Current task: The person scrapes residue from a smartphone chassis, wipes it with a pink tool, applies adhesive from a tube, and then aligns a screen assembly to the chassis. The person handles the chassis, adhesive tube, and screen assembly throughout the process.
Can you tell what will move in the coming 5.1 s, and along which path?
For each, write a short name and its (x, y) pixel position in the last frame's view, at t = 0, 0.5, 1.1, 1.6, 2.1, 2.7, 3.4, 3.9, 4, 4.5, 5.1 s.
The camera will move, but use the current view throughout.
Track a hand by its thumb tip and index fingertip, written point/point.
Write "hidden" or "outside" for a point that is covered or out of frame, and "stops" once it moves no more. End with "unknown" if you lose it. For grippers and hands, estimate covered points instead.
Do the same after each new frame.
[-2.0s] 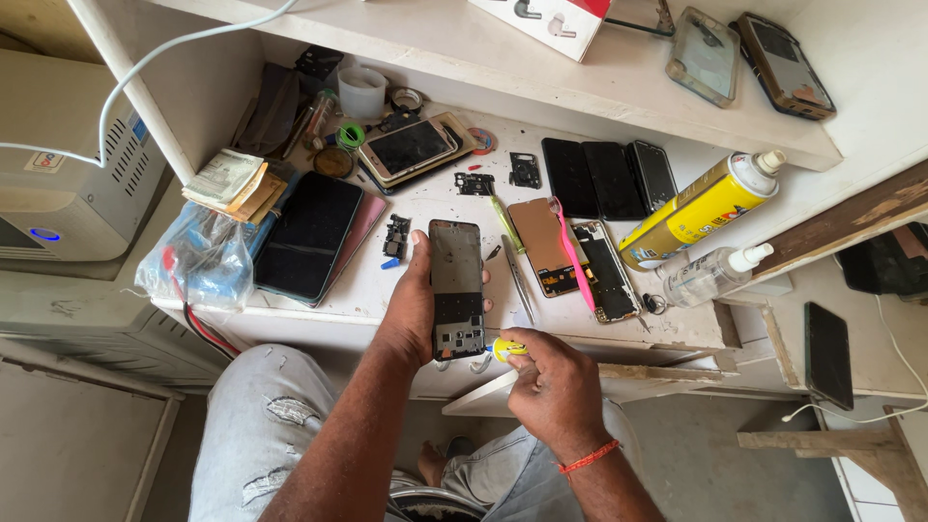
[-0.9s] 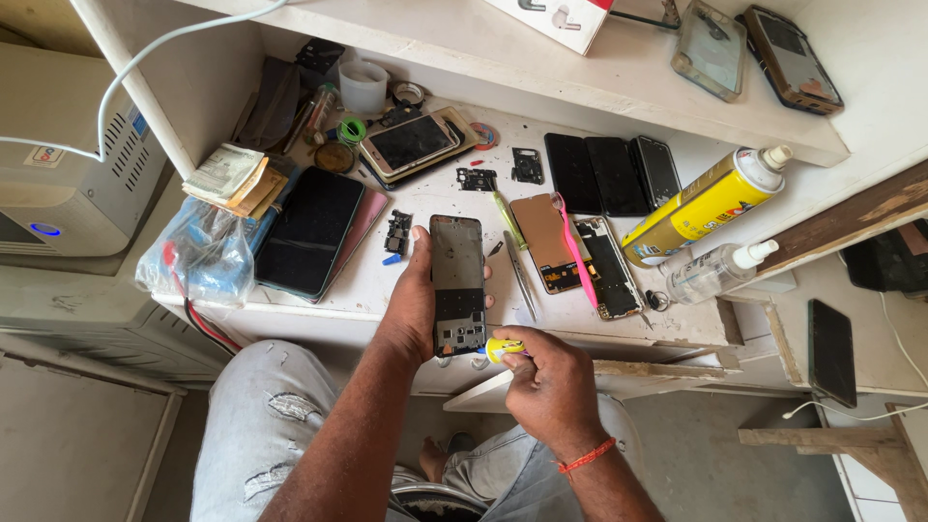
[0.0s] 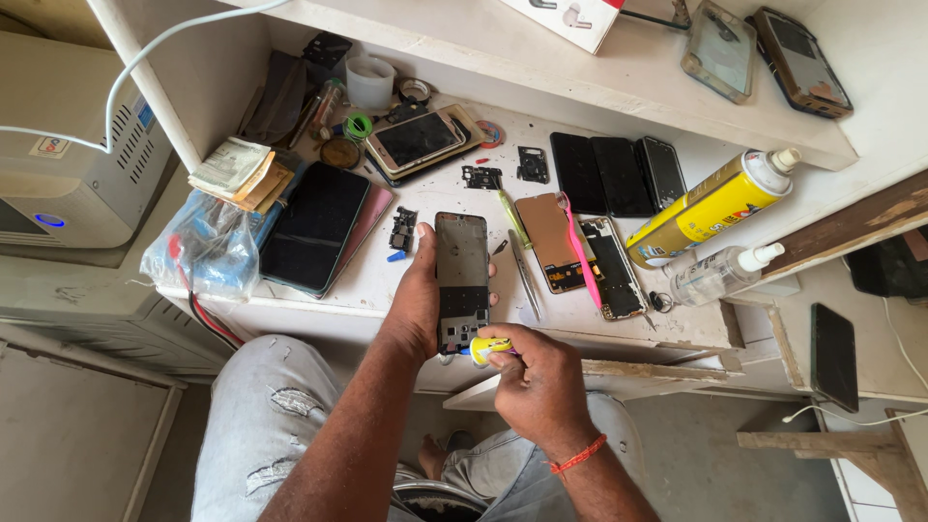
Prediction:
yellow adhesive tube with blue nozzle: (490, 348) (478, 348) (477, 345) (477, 339) (477, 334) (476, 323) (477, 306) (473, 295) (473, 291) (479, 275) (480, 226)
left hand: (419, 224)/(480, 241) (418, 224)/(479, 240) (414, 224)/(478, 235) (418, 228)/(474, 232) (419, 227)/(474, 235) (421, 232)/(475, 237) (422, 235)/(474, 238) (425, 235)/(476, 241) stops
right hand: (508, 356)/(484, 331) (500, 358)/(471, 333) (494, 354)/(469, 327) (487, 345)/(470, 323) (486, 338)/(470, 314) (484, 327)/(469, 303) (484, 313)/(470, 287) (483, 302)/(468, 277) (482, 296)/(467, 272) (488, 282)/(471, 257) (482, 230)/(472, 208)

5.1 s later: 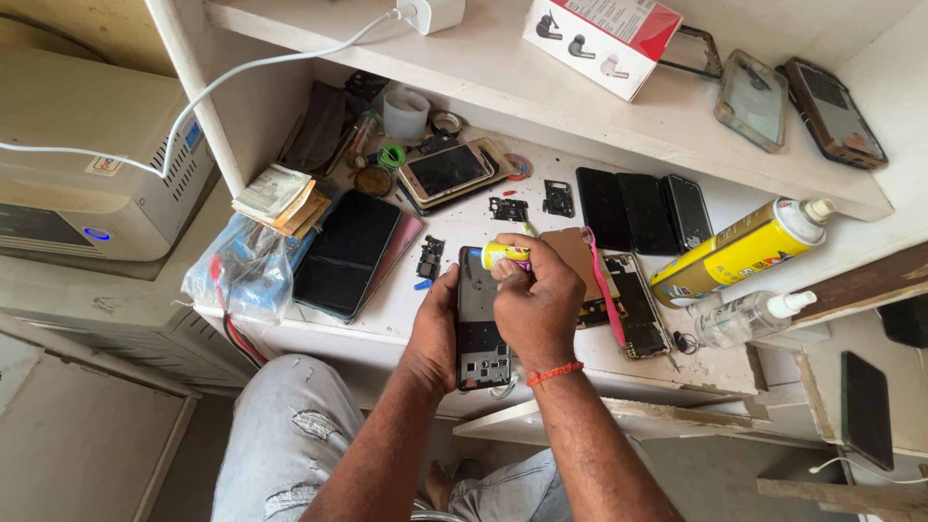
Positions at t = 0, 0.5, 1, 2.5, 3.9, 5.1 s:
yellow adhesive tube with blue nozzle: (505, 257) (501, 255) (499, 264) (495, 312) (535, 286) (508, 268)
right hand: (507, 261)/(498, 239) (503, 258)/(492, 238) (502, 268)/(491, 249) (500, 316)/(487, 293) (526, 299)/(530, 268) (511, 282)/(508, 247)

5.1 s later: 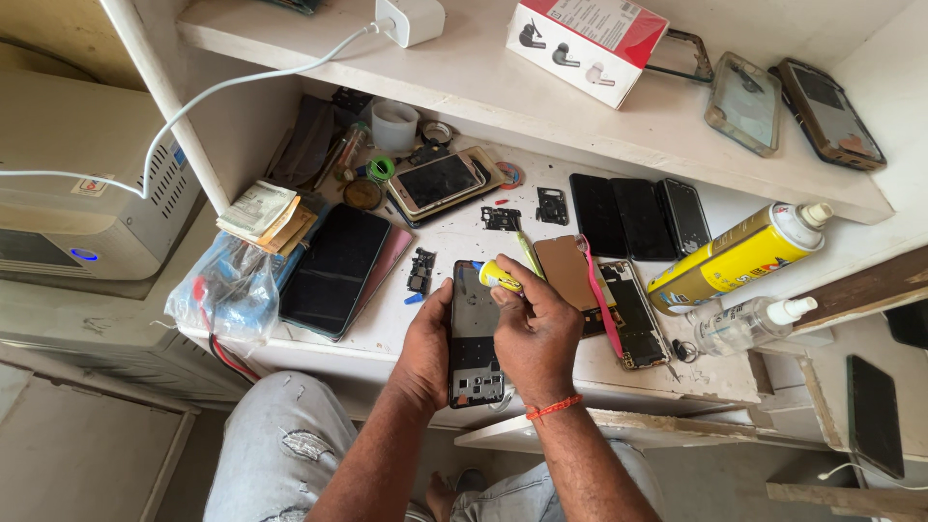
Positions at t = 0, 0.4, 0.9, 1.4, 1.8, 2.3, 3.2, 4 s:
dark grey smartphone chassis: (476, 332) (477, 332) (478, 334) (480, 331) (479, 331) (491, 328) (497, 344) (497, 344)
yellow adhesive tube with blue nozzle: (502, 278) (502, 278) (510, 281) (540, 282) (564, 283) (587, 352) (452, 339) (396, 305)
small blue tube cap: (413, 299) (413, 299) (413, 299) (413, 299) (413, 299) (413, 299) (413, 299) (424, 278)
left hand: (444, 283)/(487, 291) (446, 282)/(488, 293) (447, 286)/(490, 294) (442, 282)/(496, 290) (444, 283)/(496, 290) (450, 275)/(472, 282) (471, 324)/(481, 344) (405, 288)/(419, 305)
right hand: (506, 292)/(501, 257) (509, 292)/(503, 259) (514, 296)/(511, 263) (534, 291)/(539, 263) (560, 284)/(566, 264) (609, 348)/(600, 336) (492, 360)/(479, 330) (439, 284)/(432, 272)

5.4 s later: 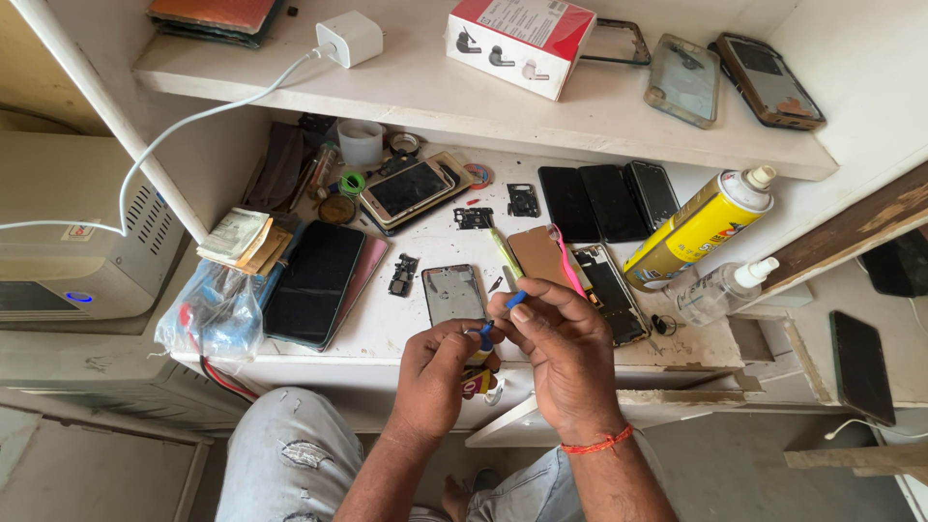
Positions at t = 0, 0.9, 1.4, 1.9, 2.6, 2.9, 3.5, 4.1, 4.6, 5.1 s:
yellow adhesive tube with blue nozzle: (476, 370) (477, 373) (480, 375) (461, 353) (467, 344) (467, 335) (457, 346) (448, 349) (449, 326) (441, 310)
small blue tube cap: (516, 300) (507, 307) (506, 314) (509, 315) (498, 329) (504, 319) (539, 331) (551, 351) (527, 355) (506, 359)
left hand: (467, 336)/(498, 338) (470, 341)/(496, 339) (472, 344)/(495, 341) (474, 347)/(482, 330) (449, 340)/(466, 335) (455, 333)/(468, 325) (453, 345)/(468, 326) (457, 347)/(459, 332) (456, 323)/(465, 322) (455, 309)/(463, 299)
right hand: (525, 313)/(525, 283) (513, 320)/(511, 292) (511, 324)/(510, 298) (516, 329)/(514, 305) (509, 336)/(503, 324) (516, 331)/(514, 316) (553, 305)/(531, 299) (494, 343)/(498, 342) (488, 335)/(497, 346) (499, 326)/(497, 335)

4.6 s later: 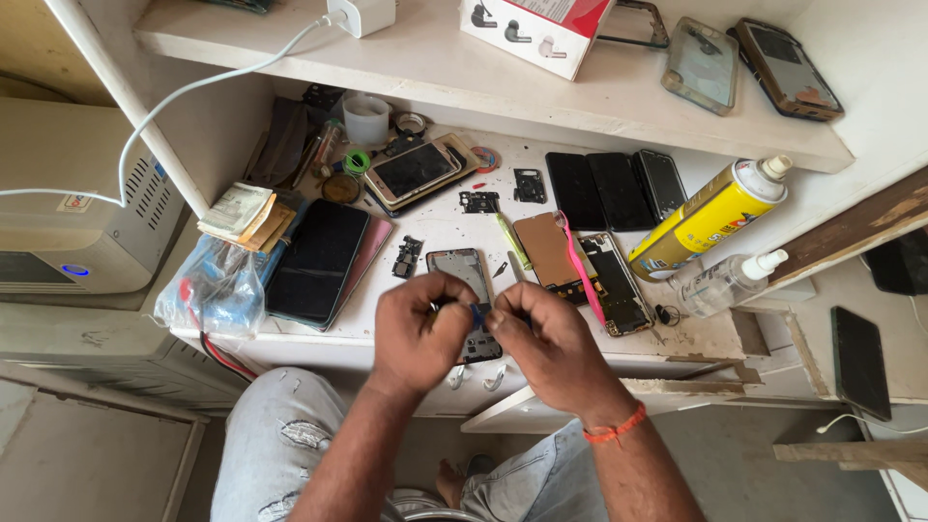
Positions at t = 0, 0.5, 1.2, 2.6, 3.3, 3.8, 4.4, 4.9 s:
yellow adhesive tube with blue nozzle: (452, 310) (443, 294) (449, 289) (432, 298) (456, 313) (462, 322) (463, 336) (431, 318)
small blue tube cap: (530, 341) (508, 344) hidden hidden (550, 316) hidden hidden (548, 362)
left hand: (459, 307)/(468, 307) (458, 293)/(466, 284) (452, 282)/(462, 277) (434, 266)/(437, 286) (450, 283)/(463, 300) (462, 288)/(475, 309) (474, 299)/(478, 321) (428, 284)/(440, 306)
right hand: (492, 321)/(500, 332) (503, 312)/(500, 320) (494, 304)/(495, 288) (606, 258)/(611, 266) (494, 308)/(493, 296) (503, 307)/(507, 302) (510, 329)/(509, 330) (535, 324)/(529, 341)

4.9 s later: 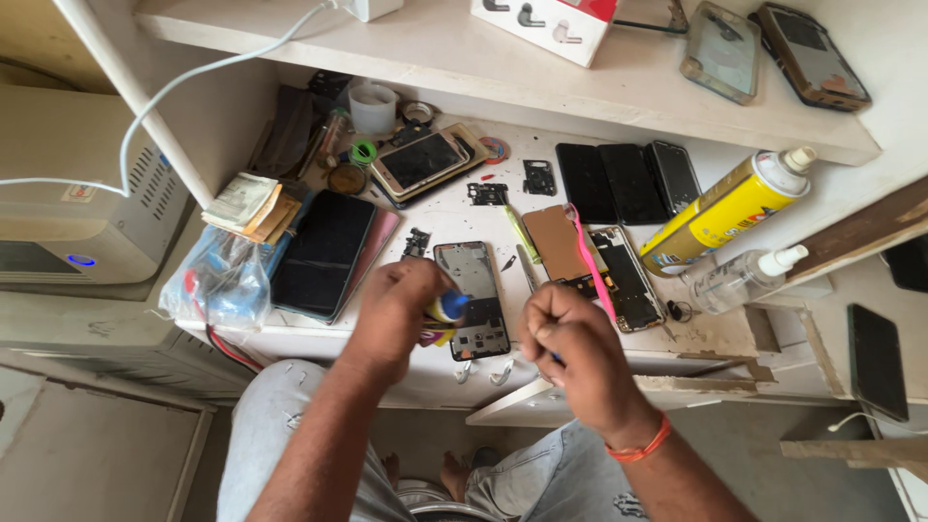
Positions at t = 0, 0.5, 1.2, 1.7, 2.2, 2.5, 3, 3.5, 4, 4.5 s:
yellow adhesive tube with blue nozzle: (438, 312) (455, 314) (468, 324) (473, 303) (477, 297) (484, 299) (494, 296) (467, 301) (468, 307) (465, 308)
small blue tube cap: (557, 358) hidden hidden (533, 344) (542, 340) (549, 339) (565, 334) (598, 327) hidden hidden
left hand: (435, 278)/(446, 299) (451, 283)/(457, 308) (473, 289)/(473, 314) (484, 295)/(479, 306) (499, 293)/(493, 291) (509, 291)/(499, 290) (519, 294)/(506, 292) (458, 284)/(470, 294) stops
right hand: (544, 320)/(537, 336) (504, 319)/(496, 305) (509, 318)/(510, 320) (525, 320)/(519, 317) (542, 312)/(531, 311) (555, 313)/(545, 311) (574, 311)/(562, 314) (617, 305)/(603, 300) (583, 303)/(574, 326) (563, 306)/(560, 320)

